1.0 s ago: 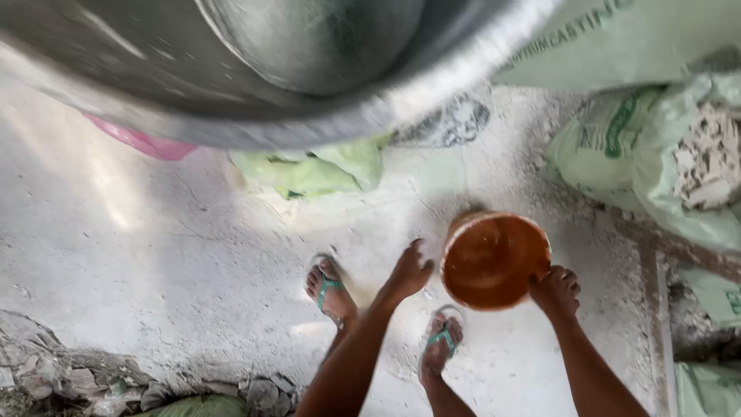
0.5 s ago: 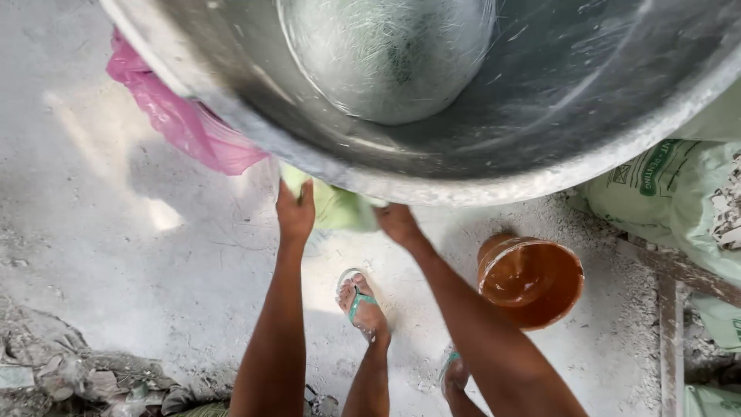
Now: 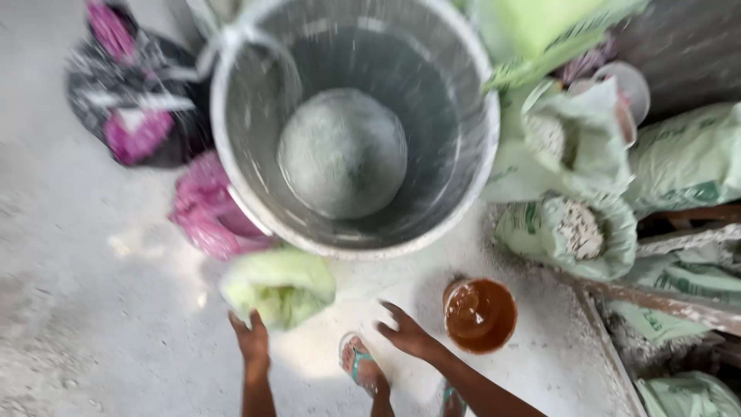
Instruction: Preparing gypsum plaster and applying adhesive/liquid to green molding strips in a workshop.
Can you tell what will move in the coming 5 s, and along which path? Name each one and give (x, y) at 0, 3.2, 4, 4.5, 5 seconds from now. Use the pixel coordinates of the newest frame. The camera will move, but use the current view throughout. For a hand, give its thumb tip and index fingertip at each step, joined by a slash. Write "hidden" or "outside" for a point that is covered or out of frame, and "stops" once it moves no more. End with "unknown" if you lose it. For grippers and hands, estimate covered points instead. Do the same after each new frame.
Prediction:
full lime-green gypsum sack: hidden outside (441, 338) (389, 278) (388, 280)
left hand: (255, 310)/(231, 311) outside (350, 407)/(330, 399) (375, 340)/(398, 343) (392, 326)/(401, 328)
right hand: (376, 325)/(382, 301) outside outside (388, 323)/(385, 332) (416, 300)/(415, 283)

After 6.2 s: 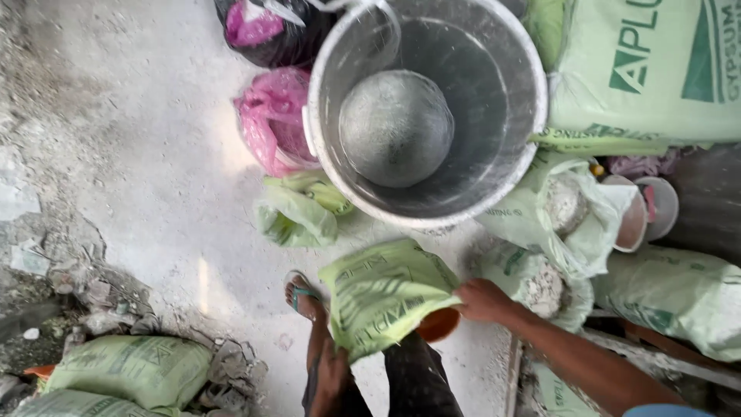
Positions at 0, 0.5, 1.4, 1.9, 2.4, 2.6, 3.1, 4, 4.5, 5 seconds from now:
full lime-green gypsum sack: (388, 295) (388, 276) (366, 242) (366, 242) (337, 246) (332, 244) (376, 252) (386, 233) stops
plaster-stained knife: (276, 9) (276, 9) (276, 9) (276, 9) (270, 0) (212, 51) (323, 260) (331, 279) (357, 264) (361, 265)
left hand: (345, 363)/(344, 351) (316, 313)/(320, 310) (276, 228)/(258, 222) (259, 32)/(256, 18) (243, 2)/outside (213, 73)/(208, 69) (321, 266)/(321, 261) (332, 288)/(329, 277) (353, 275)/(352, 272) (355, 271)/(353, 270)
right hand: (461, 314)/(462, 308) (465, 290)/(463, 278) (361, 289)/(371, 280) (364, 266)/(377, 280) (350, 246)/(361, 258) (350, 235)/(359, 248) (370, 284)/(375, 288) (370, 264)/(370, 268) stops

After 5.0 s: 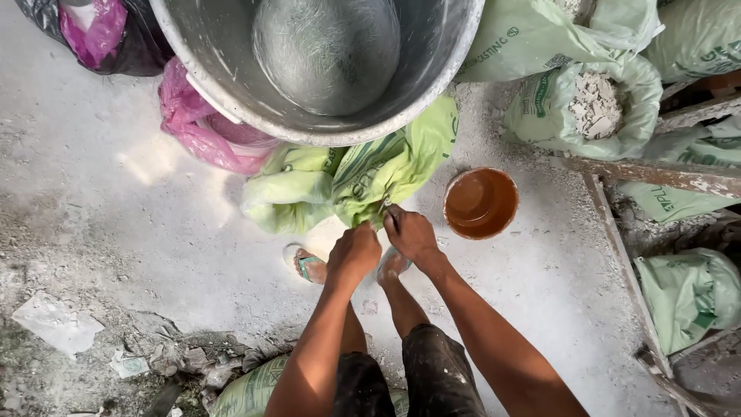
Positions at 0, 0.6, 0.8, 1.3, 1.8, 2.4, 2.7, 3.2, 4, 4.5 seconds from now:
plaster-stained knife: (375, 220) (352, 247) (361, 255) (404, 210) (422, 251) (389, 265) (392, 215) (379, 201) (366, 193) (369, 196)
left hand: (373, 230)/(371, 229) (357, 261)/(354, 259) (371, 271)/(361, 264) (419, 224)/(412, 215) (432, 257)/(429, 252) (394, 272)/(384, 266) (398, 224)/(392, 222) (388, 208)/(377, 205) (380, 200)/(374, 201) (382, 200)/(376, 206)
right hand: (390, 215)/(393, 214) (395, 194)/(398, 201) (410, 193)/(414, 200) (412, 203)/(420, 206) (495, 113)/(487, 132) (605, 52)/(616, 77) (465, 166)/(456, 155) (394, 193)/(390, 190) (398, 198)/(390, 190) (394, 194)/(400, 195)

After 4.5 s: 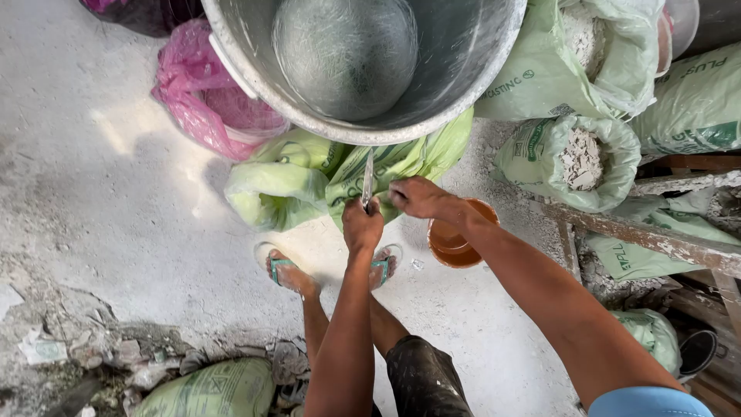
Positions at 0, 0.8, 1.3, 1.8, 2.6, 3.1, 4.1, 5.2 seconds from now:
full lime-green gypsum sack: (394, 168) (388, 163) (394, 148) (406, 165) (396, 186) (403, 188) (397, 186) (397, 186)
plaster-stained knife: (368, 188) (384, 194) (381, 200) (410, 189) (380, 196) (390, 181) (402, 248) (394, 242)
white stitching string: hidden hidden (487, 129) (493, 129) (500, 128) (502, 210) (415, 212) (426, 222)
left hand: (377, 198)/(369, 203) (390, 208)/(381, 194) (384, 214)/(379, 201) (411, 195)/(408, 182) (380, 206)/(378, 196) (395, 196)/(393, 188) (395, 258)/(399, 247) (394, 256)/(396, 247)
right hand: (391, 193)/(396, 196) (387, 174)/(395, 179) (524, 120)/(515, 131) unknown

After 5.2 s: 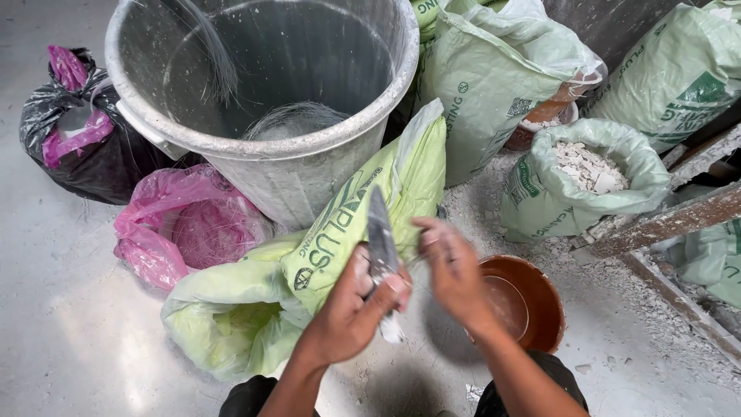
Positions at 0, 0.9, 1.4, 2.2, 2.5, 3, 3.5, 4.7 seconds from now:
plaster-stained knife: (383, 257) (376, 279) (355, 245) (319, 248) (321, 247) (310, 265) (310, 260) (208, 255)
white stitching string: (431, 241) (465, 245) (399, 291) (638, 151) hidden hidden hidden hidden
left hand: (390, 279)/(392, 270) (389, 303)/(392, 294) (366, 256)/(372, 243) (335, 258)/(340, 245) (336, 257)/(342, 246) (324, 275)/(329, 261) (325, 274)/(328, 259) (222, 290)/(218, 258)
right hand: (434, 236)/(420, 230) (495, 220)/(468, 213) (395, 267)/(387, 285) (628, 156)/(636, 151) (624, 163)/(637, 151) (577, 194)/(580, 194) (556, 191)/(564, 175) (371, 261)/(384, 254)

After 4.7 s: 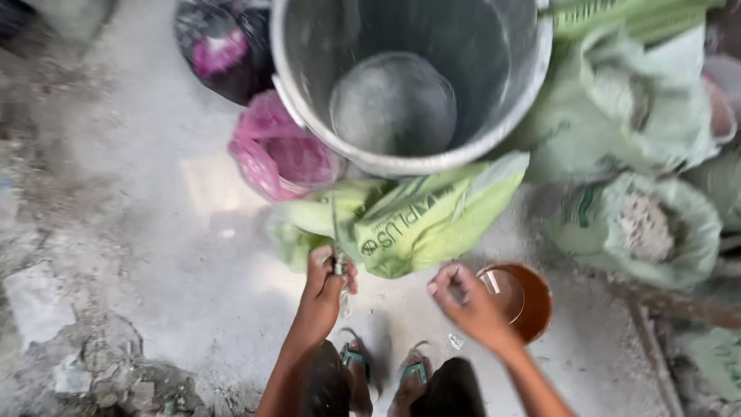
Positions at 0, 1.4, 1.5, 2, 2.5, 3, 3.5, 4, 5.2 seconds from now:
plaster-stained knife: (338, 253) (232, 11) stops
left hand: (340, 273)/(340, 248) (230, 94)/(221, 78) (262, 153)/(261, 144) (402, 252)/(412, 227) (389, 203)/(383, 208) (378, 190)/(373, 201) (374, 192)/(372, 204) (378, 203)/(373, 217) (426, 230)/(395, 230)
right hand: (431, 286)/(442, 285) (382, 279)/(386, 274) (403, 281)/(425, 278) (418, 254)/(432, 254) (438, 261)/(445, 263) (452, 259)/(456, 268) (461, 258)/(454, 265) (439, 246)/(459, 246) (420, 276)/(415, 266)

